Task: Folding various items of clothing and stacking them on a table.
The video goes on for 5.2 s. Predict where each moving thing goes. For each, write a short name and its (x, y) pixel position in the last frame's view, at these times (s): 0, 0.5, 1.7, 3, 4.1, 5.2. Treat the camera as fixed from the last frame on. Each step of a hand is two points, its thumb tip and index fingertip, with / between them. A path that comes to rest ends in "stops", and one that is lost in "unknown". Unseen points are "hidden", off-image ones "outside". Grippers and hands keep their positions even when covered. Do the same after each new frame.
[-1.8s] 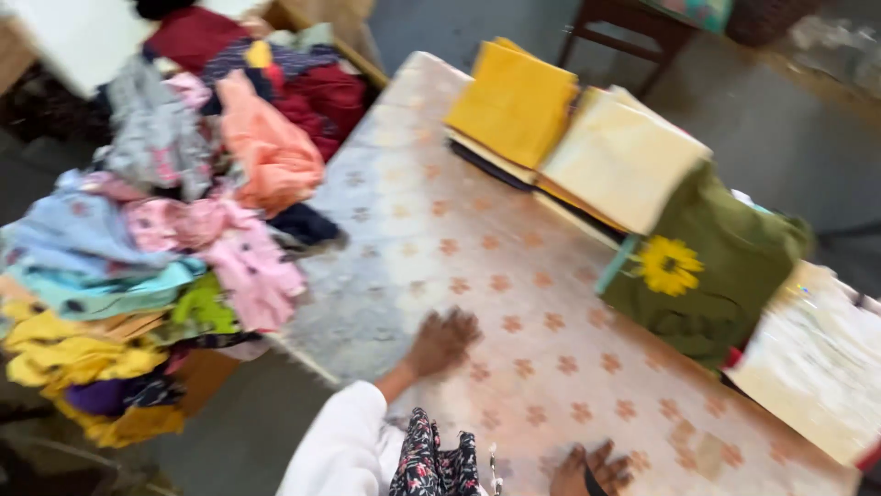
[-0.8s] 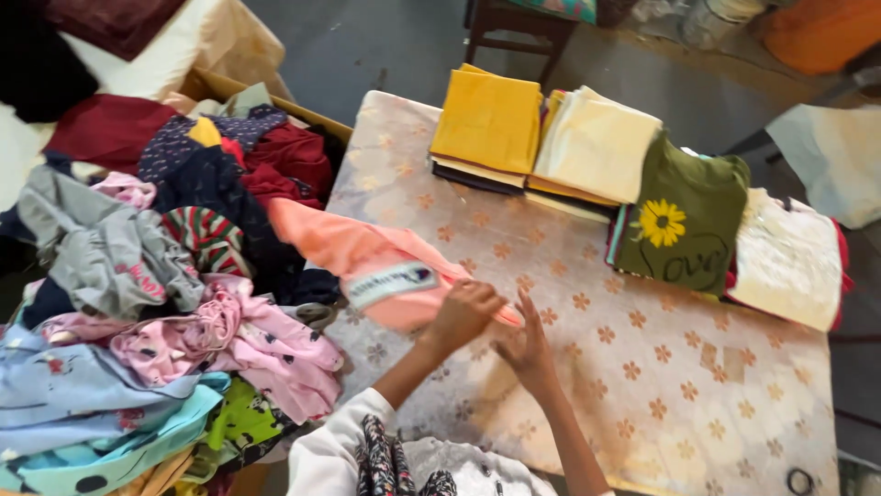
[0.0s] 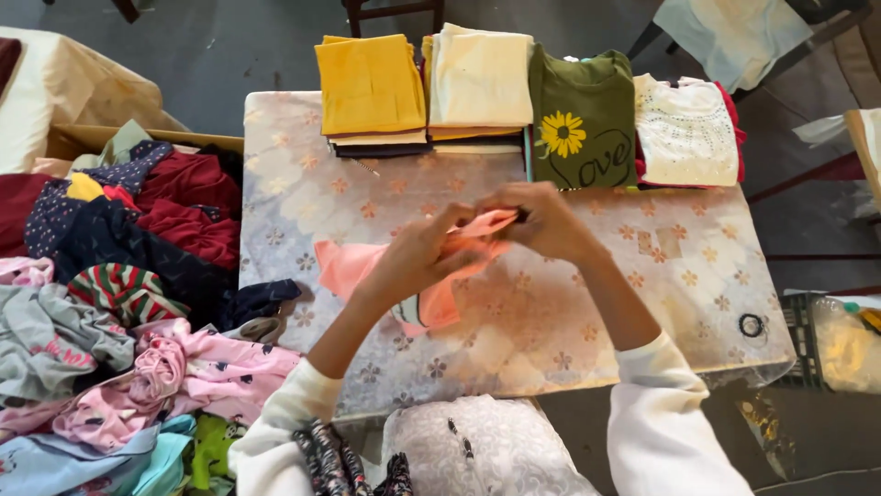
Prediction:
peach Champion T-shirt: (420, 276) (443, 191) (438, 302) (422, 244) (441, 285) (454, 290)
left hand: (481, 256)/(470, 217) (364, 198)/(368, 174) (337, 295)/(331, 288) (346, 233)/(332, 213) (336, 376)/(340, 362) (334, 352)/(327, 347)
right hand: (493, 235)/(479, 208) (578, 139)/(584, 126) (533, 283)/(536, 282) (505, 209)/(512, 176) (557, 360)/(554, 361) (584, 346)/(572, 341)

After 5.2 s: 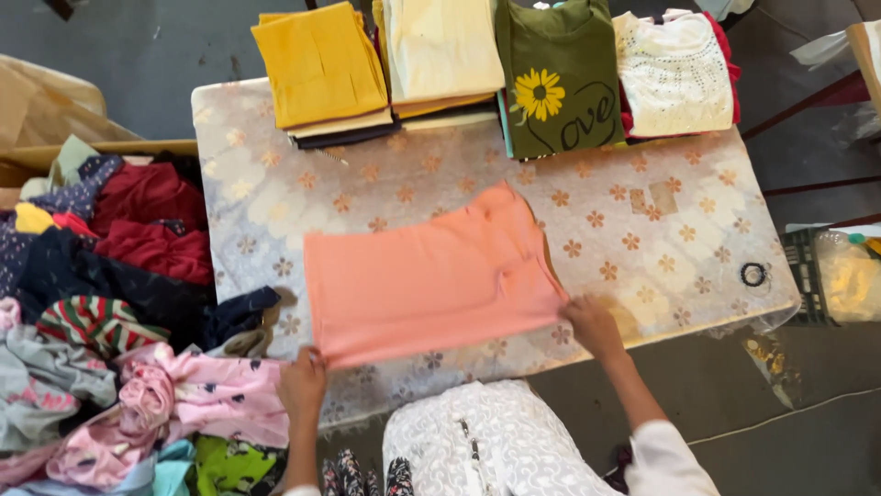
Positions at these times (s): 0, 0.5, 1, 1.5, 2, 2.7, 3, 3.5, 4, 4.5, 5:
peach Champion T-shirt: (434, 282) (431, 298) (435, 295) (442, 310) (434, 311) (434, 316) (430, 316) (444, 316) (485, 309) (494, 303) (481, 286)
left hand: (321, 356)/(314, 352) (352, 267)/(349, 243) (348, 268)/(343, 250) (335, 299)/(338, 296) (336, 331)/(347, 316) (354, 322)/(335, 305) (337, 327)/(300, 325) (355, 326)/(338, 326) (434, 332)/(436, 313) (460, 327)/(452, 327) (514, 360)/(515, 353)
right hand: (576, 319)/(564, 316) (494, 214)/(489, 214) (493, 217)/(491, 199) (519, 249)/(517, 241) (549, 300)/(530, 290) (512, 283)/(524, 257) (509, 286)/(520, 261) (389, 331)/(380, 316) (495, 302)/(490, 293) (513, 291)/(528, 276) (517, 289)/(510, 272)

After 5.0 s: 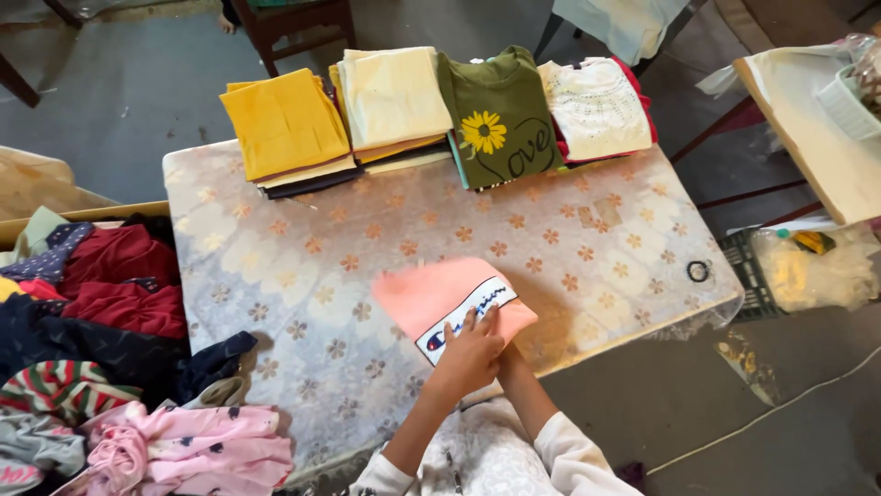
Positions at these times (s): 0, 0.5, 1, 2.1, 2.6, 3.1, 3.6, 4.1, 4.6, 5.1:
peach Champion T-shirt: (454, 303) (452, 296) (442, 304) (591, 107) stops
navy patterned sleeveless dress: (96, 351) (96, 351) (96, 351) (96, 351) (96, 351) (96, 351) (96, 351) (96, 351) (53, 333) (91, 373)
left hand: (491, 363)/(491, 356) (451, 372)/(441, 372) (422, 331)/(415, 335) (563, 141)/(557, 142) (560, 243)/(560, 241) (378, 331)/(374, 333) (175, 364)/(155, 365) (149, 305)/(119, 285) (133, 347)/(72, 360) (77, 383)/(78, 391)
right hand: (490, 305)/(482, 290) (529, 305)/(500, 316) (467, 297)/(479, 286) (642, 100)/(646, 85) (627, 184)/(620, 189) (571, 253)/(565, 240) (526, 293)/(533, 276) (516, 312)/(524, 287) stops

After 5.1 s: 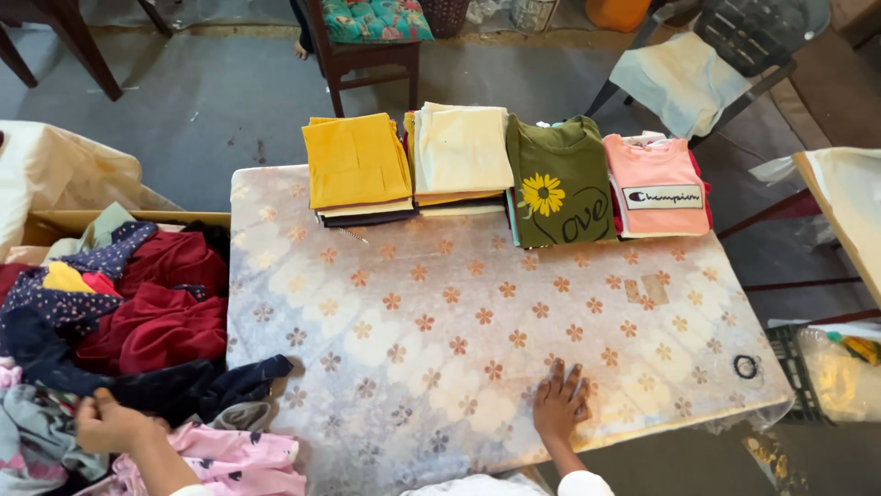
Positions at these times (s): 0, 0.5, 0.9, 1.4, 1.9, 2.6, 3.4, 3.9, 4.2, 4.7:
navy patterned sleeveless dress: (124, 383) (290, 301) (403, 341) (403, 341) (460, 338) (471, 345) (448, 360) (418, 379) (357, 410) (414, 358)
left hand: (106, 388)/(105, 396) (354, 343)/(352, 339) (440, 428)/(435, 381) (330, 350)/(335, 347) (454, 371)/(455, 376) (443, 397)/(437, 361) (350, 385)/(345, 370) (299, 388)/(295, 379) (195, 363)/(195, 346) (379, 282)/(393, 268)
right hand: (543, 382)/(559, 359) (548, 374)/(563, 353) (546, 375)/(561, 354) (543, 379)/(560, 356) (519, 361)/(535, 331) (510, 368)/(503, 350) (508, 375)/(502, 392) (500, 399)/(489, 380) (510, 401)/(512, 414) (543, 366)/(530, 379)

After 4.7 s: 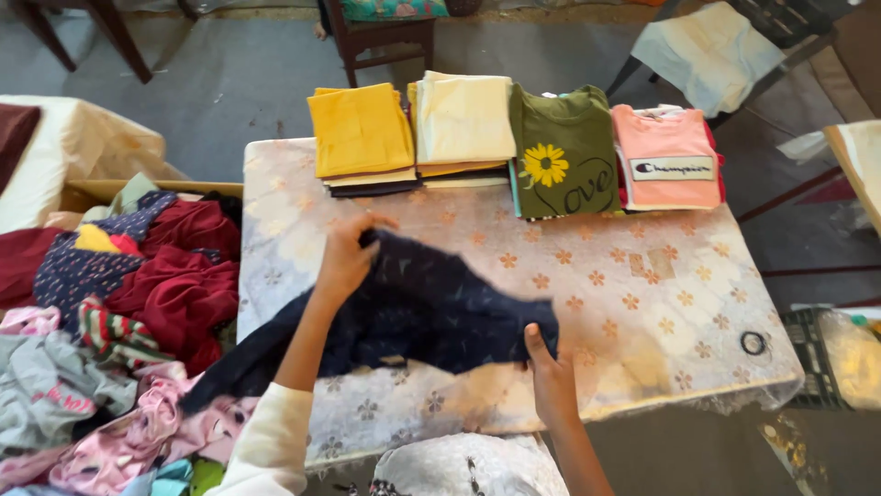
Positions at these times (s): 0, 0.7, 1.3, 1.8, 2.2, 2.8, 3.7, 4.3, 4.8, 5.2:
navy patterned sleeveless dress: (406, 314) (305, 310) (393, 301) (442, 309) (461, 303) (448, 307) (459, 324) (459, 317) (464, 322) (457, 333)
left hand: (373, 240)/(387, 226) (188, 123)/(198, 122) (502, 198)/(500, 192) (608, 238)/(600, 232) (487, 368)/(485, 341) (391, 415)/(396, 400) (378, 245)/(376, 216) (377, 247)/(378, 237) (384, 319)/(383, 313) (385, 369)/(388, 361)
right hand: (534, 328)/(522, 341) (433, 362)/(416, 358) (550, 332)/(543, 343) (620, 351)/(614, 351) (629, 346)/(631, 345) (632, 348)/(637, 346) (637, 359)/(642, 359) (556, 242)/(543, 219) (561, 268)/(559, 260) (574, 291)/(565, 277)

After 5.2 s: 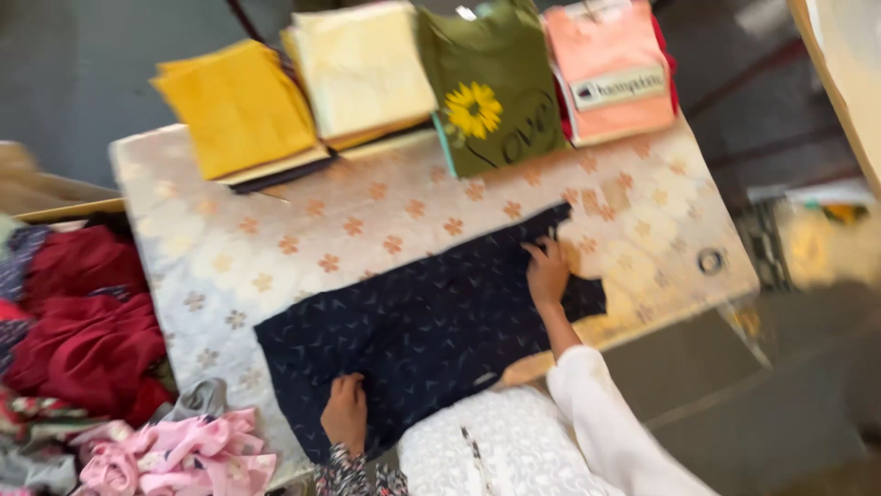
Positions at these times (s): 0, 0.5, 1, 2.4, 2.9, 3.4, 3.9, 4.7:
left hand: (353, 381)/(354, 371) (345, 379)/(339, 373) (366, 439)/(318, 469) (384, 427)/(405, 419) (354, 426)/(366, 426) (345, 432)/(353, 430) (343, 439)/(344, 438) (338, 425)/(342, 423)
right hand: (535, 256)/(524, 243) (411, 240)/(413, 232) (543, 421)/(521, 289) (584, 302)/(607, 300) (345, 389)/(379, 244) (316, 435)/(317, 278) (561, 335)/(564, 340) (550, 335)/(570, 318)

